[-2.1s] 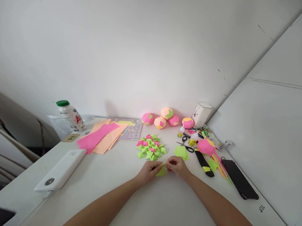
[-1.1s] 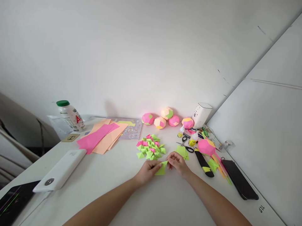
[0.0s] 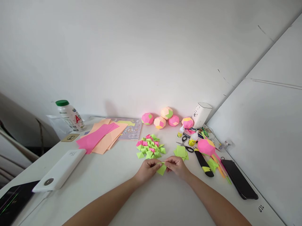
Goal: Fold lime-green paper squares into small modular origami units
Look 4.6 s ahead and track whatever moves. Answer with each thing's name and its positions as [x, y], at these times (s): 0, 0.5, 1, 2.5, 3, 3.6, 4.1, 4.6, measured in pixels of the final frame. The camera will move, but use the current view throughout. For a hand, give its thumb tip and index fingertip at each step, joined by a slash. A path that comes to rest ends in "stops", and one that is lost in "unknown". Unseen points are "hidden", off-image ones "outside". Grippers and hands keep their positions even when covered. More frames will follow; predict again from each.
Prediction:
left hand: [162, 163]/[163, 167] [162, 163]/[163, 167] [163, 165]/[163, 169] [161, 168]/[159, 170] [160, 164]/[157, 167] [163, 162]/[159, 165] [162, 161]/[158, 163] [161, 160]/[158, 162]
right hand: [165, 164]/[164, 163] [165, 163]/[164, 163] [164, 166]/[163, 167] [166, 167]/[166, 169] [168, 163]/[169, 165] [167, 162]/[168, 164] [170, 157]/[170, 160] [169, 158]/[170, 160]

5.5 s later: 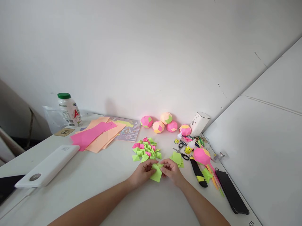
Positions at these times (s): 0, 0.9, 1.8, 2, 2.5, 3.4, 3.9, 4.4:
lime-green paper square: [157, 173] [159, 163] [157, 167] stops
left hand: [158, 170]/[159, 163] [156, 163]/[152, 166] [156, 163]/[155, 171] [158, 166]/[155, 172] [160, 172]/[159, 174] [158, 169]/[157, 172] stops
right hand: [161, 168]/[161, 165] [163, 166]/[164, 168] [158, 175]/[158, 170] [160, 172]/[158, 172] [160, 169]/[161, 173] [161, 168]/[162, 164] [160, 167]/[160, 174] [160, 167]/[160, 173]

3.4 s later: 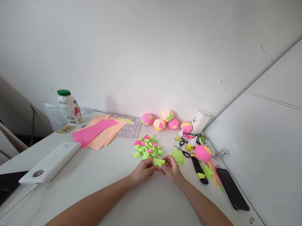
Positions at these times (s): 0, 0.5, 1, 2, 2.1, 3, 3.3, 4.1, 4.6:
left hand: [160, 166]/[158, 169] [160, 166]/[160, 169] [160, 166]/[159, 169] [161, 167]/[158, 171] [160, 168]/[159, 171] [157, 173]/[158, 173] [159, 170]/[157, 171] [159, 169]/[155, 171] [159, 165]/[152, 164]
right hand: [162, 165]/[163, 162] [161, 165]/[161, 171] [161, 164]/[162, 170] [161, 165]/[161, 171] [161, 165]/[161, 171] [161, 171]/[161, 171] [164, 166]/[165, 167] stops

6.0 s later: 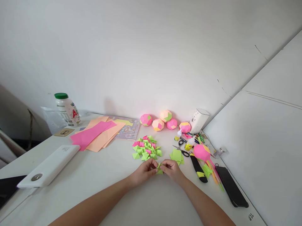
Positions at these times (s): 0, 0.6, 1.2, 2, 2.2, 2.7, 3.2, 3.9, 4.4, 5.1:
left hand: [159, 168]/[156, 168] [158, 169]/[161, 162] [159, 167]/[163, 167] [159, 171]/[163, 168] [159, 169]/[159, 164] [159, 168]/[159, 165] [160, 167]/[158, 167] [159, 164]/[155, 169] [157, 164]/[154, 168] [158, 167]/[156, 170]
right hand: [160, 166]/[162, 170] [160, 167]/[161, 170] [161, 166]/[162, 165] [161, 166]/[161, 166] [161, 165]/[162, 166] [160, 167]/[158, 165] [160, 167]/[159, 167] stops

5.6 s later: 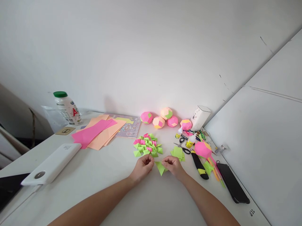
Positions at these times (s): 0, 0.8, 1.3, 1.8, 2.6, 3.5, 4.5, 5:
left hand: [156, 160]/[152, 163] [158, 162]/[154, 165] [158, 157]/[157, 158] [158, 159]/[153, 159] [158, 166]/[161, 158] [159, 163]/[162, 163] stops
right hand: [162, 162]/[163, 165] [166, 161]/[167, 163] [163, 161]/[162, 161] [162, 163]/[161, 156] [161, 166]/[163, 165] [162, 163]/[162, 160] [163, 163]/[164, 163] [164, 162]/[163, 161]

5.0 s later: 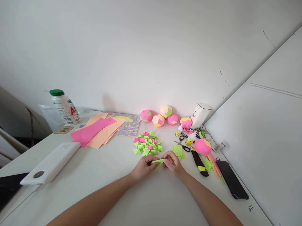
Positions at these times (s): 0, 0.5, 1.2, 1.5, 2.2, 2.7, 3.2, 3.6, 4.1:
lime-green paper square: [158, 162] [158, 164] [158, 166] [158, 166] [159, 168] [159, 168] [158, 164] [158, 162] [159, 161]
left hand: [159, 163]/[161, 163] [158, 160]/[157, 162] [159, 162]/[158, 165] [158, 162]/[156, 164] [157, 162]/[156, 162] [159, 164]/[156, 166] [158, 157]/[154, 160] [156, 154]/[153, 158] [157, 155]/[160, 158]
right hand: [164, 160]/[163, 159] [163, 160]/[162, 162] [161, 163]/[159, 163] [160, 163]/[160, 164] [161, 163]/[161, 165] [162, 164]/[162, 165] [165, 156]/[165, 159] [165, 156]/[166, 159] [165, 156]/[164, 156]

